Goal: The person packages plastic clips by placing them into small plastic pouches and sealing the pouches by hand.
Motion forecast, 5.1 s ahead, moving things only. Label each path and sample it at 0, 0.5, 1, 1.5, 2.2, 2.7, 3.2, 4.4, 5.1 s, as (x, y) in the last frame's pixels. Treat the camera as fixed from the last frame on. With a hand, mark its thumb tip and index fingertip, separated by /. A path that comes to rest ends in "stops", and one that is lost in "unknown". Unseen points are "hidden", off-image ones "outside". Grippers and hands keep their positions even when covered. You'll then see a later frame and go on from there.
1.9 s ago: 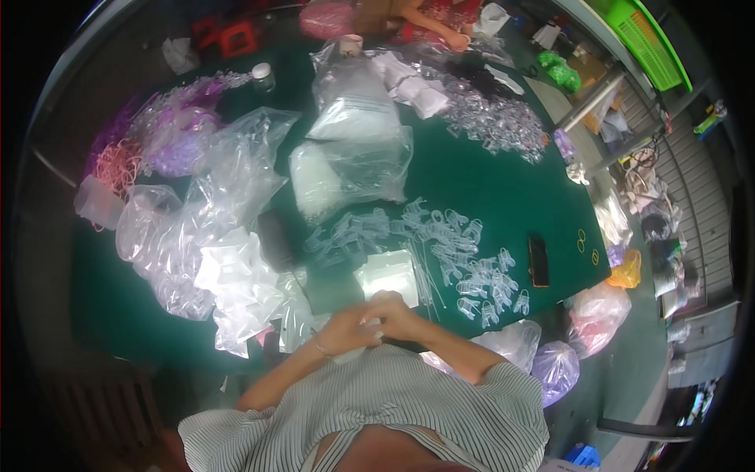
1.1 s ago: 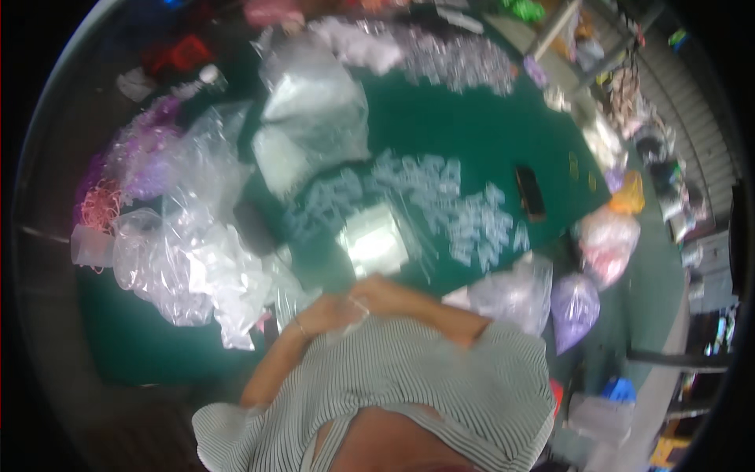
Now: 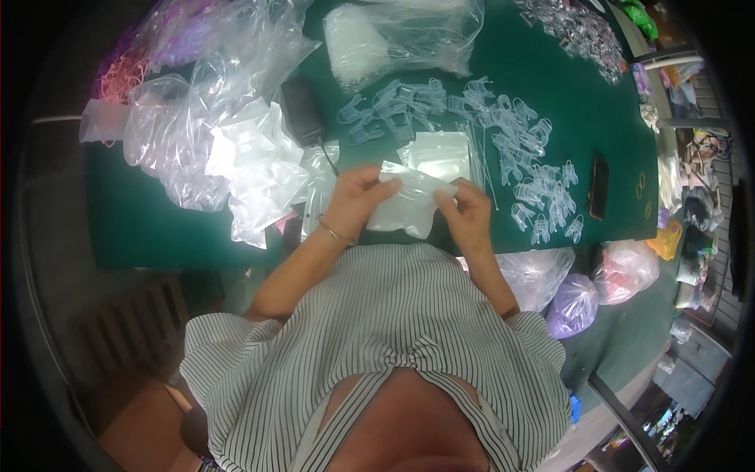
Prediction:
small white plastic pouch: (408, 201) (403, 204) (390, 213) (387, 211) (365, 215) (367, 220) (339, 221) (255, 155) (255, 155)
left hand: (396, 184)/(401, 180) (409, 194)/(403, 191) (385, 195)/(385, 193) (373, 193)/(378, 192) (372, 200)/(374, 193) (376, 205)/(366, 193) (330, 198)/(318, 206) (400, 179)/(404, 172) (407, 204)/(399, 209)
right hand: (436, 195)/(435, 193) (420, 198)/(420, 196) (413, 197)/(414, 198) (412, 195)/(409, 189) (395, 203)/(393, 201) (395, 204)/(395, 202) (379, 201)/(377, 201) (425, 199)/(431, 174) (416, 208)/(416, 204)

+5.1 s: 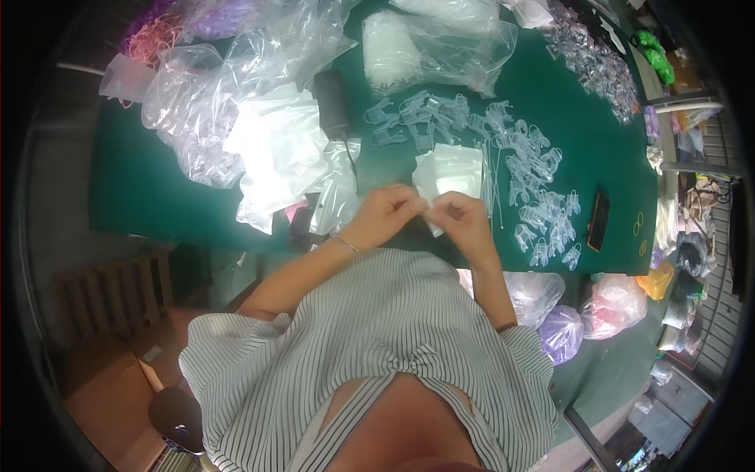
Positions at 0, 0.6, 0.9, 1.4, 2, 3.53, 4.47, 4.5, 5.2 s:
small white plastic pouch: (427, 203) (422, 187) (419, 190) (377, 177) (408, 193) (418, 229) (424, 222) (424, 220) (385, 229)
clear plastic clips: hidden hidden (413, 125) (411, 116) (417, 183) hidden hidden hidden hidden
left hand: (423, 207)/(413, 212) (427, 201)/(416, 152) (412, 200)/(416, 156) (388, 193)/(376, 148) (409, 215)/(407, 158) (420, 257)/(428, 191) (421, 241)/(425, 204) (422, 240)/(426, 201) (398, 228)/(407, 219)
right hand: (430, 213)/(431, 209) (434, 182)/(438, 184) (425, 178)/(427, 180) (402, 143)/(395, 122) (429, 203)/(420, 176) (426, 237)/(418, 220) (420, 234)/(415, 215) (419, 234)/(415, 214) (399, 231)/(391, 217)

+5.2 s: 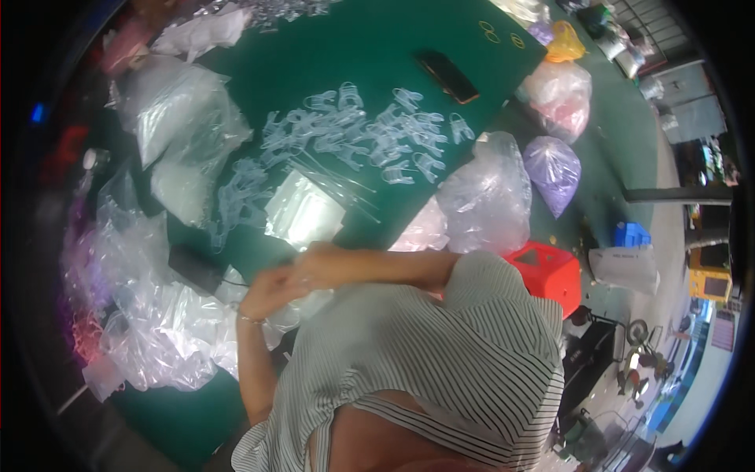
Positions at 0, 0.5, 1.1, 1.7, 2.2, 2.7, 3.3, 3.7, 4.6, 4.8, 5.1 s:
small white plastic pouch: (301, 302) (302, 257) (308, 266) (309, 274) (309, 276) (292, 288) hidden hidden hidden hidden hidden
small white plastic pouch: hidden hidden hidden hidden hidden hidden (299, 220) (298, 265) (293, 251) (283, 251) (295, 252)
left hand: (304, 293)/(306, 278) (297, 251)/(289, 238) (295, 259)/(298, 255) (299, 262)/(297, 258) (287, 274)/(291, 271) (266, 288)/(274, 296) (256, 299)/(245, 297) (279, 273)/(281, 262) (284, 269)/(292, 272) (284, 262)/(289, 264) (294, 263)/(298, 273)
right hand: (310, 292)/(296, 289) (321, 243)/(317, 231) (314, 243)/(313, 239) (308, 253)/(307, 248) (312, 252)/(308, 252) (294, 256)/(294, 259) (317, 235)/(302, 220) (296, 258)/(278, 243) (295, 260)/(292, 256) (292, 261)/(285, 254) (291, 238)/(288, 233)

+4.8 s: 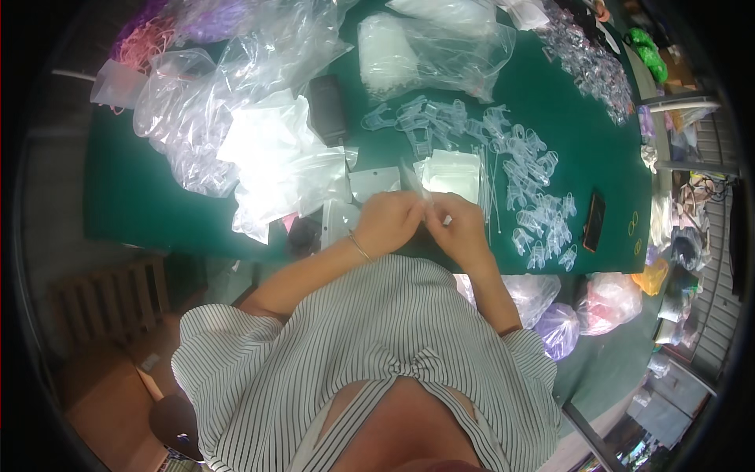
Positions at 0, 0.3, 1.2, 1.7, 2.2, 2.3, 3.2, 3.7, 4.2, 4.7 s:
small white plastic pouch: (418, 191) (421, 202) (391, 185) (382, 178) (412, 197) (412, 197) (421, 207) (424, 215) (425, 226) (426, 226)
clear plastic clips: hidden (398, 116) (401, 114) (411, 133) (420, 189) (420, 192) hidden hidden hidden hidden
left hand: (427, 204)/(420, 207) (430, 214)/(417, 220) (383, 202)/(379, 156) (386, 200)/(370, 146) (410, 220)/(401, 161) (409, 224)/(402, 163) (419, 238)/(422, 172) (428, 246)/(425, 176) (431, 251)/(432, 188) (431, 249)/(439, 184)
right hand: (429, 210)/(430, 200) (443, 194)/(446, 189) (408, 134)/(408, 115) (422, 153)/(420, 124) (432, 202)/(421, 182) (432, 206)/(424, 185) (430, 218)/(428, 199) (424, 226)/(418, 208) (423, 241)/(418, 224) (420, 234)/(416, 218)

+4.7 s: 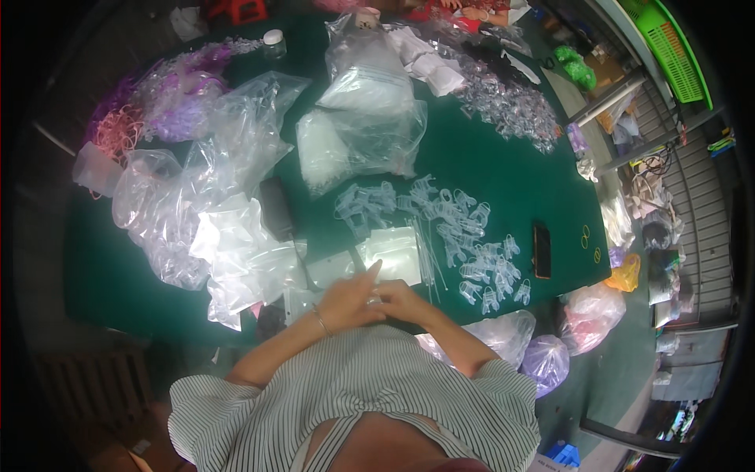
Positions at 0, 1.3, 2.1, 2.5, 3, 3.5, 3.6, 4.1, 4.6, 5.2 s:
small white plastic pouch: (375, 300) (355, 321) (356, 287) (358, 295) (358, 299) (354, 303) (356, 304) (350, 306) (350, 306) (309, 294)
left hand: (381, 318)/(376, 261) (366, 323)/(367, 322) (357, 279)/(359, 268) (355, 277)/(358, 278) (361, 285)/(359, 284) (356, 291)/(353, 289) (356, 291)/(352, 287) (343, 288)/(346, 285) (340, 289)/(342, 297) (283, 272)/(281, 281)
right hand: (370, 307)/(364, 294) (369, 332)/(357, 315) (378, 289)/(376, 280) (382, 285)/(380, 282) (371, 287)/(370, 285) (369, 290)/(369, 287) (367, 289)/(367, 285) (365, 288)/(365, 286) (376, 291)/(374, 290) (355, 273)/(355, 271)

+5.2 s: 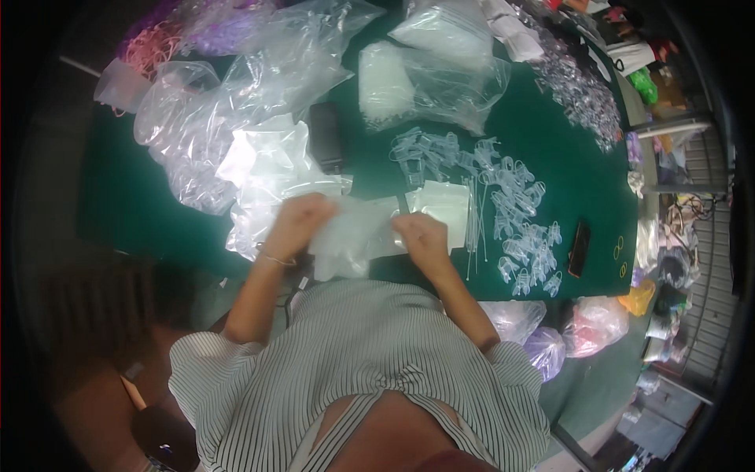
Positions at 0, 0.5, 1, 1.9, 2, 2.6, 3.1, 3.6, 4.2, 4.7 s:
small white plastic pouch: (350, 236) (283, 169) (281, 178) stops
small white plastic pouch: hidden (437, 219) (416, 242) (412, 219) (412, 215) (428, 217) (419, 231) (394, 216) (414, 239) (409, 265)
clear plastic clips: hidden hidden hidden hidden hidden hidden (458, 155) (449, 152) (425, 233) hidden
left hand: (326, 206)/(321, 215) (285, 165)/(281, 146) (411, 230)/(412, 223) (408, 240)/(398, 247) (407, 239)/(399, 245) (421, 252)/(415, 228) (412, 246)/(425, 208) (401, 232)/(396, 184) (412, 261)/(421, 203) (413, 285)/(425, 228)
right hand: (404, 222)/(404, 220) (436, 231)/(445, 210) (437, 239)/(446, 221) (417, 243)/(418, 242) (418, 240)/(421, 235) (440, 230)/(442, 227) (431, 226)/(429, 224) (449, 170)/(460, 146) (432, 245)/(426, 226) (420, 271)/(411, 253)

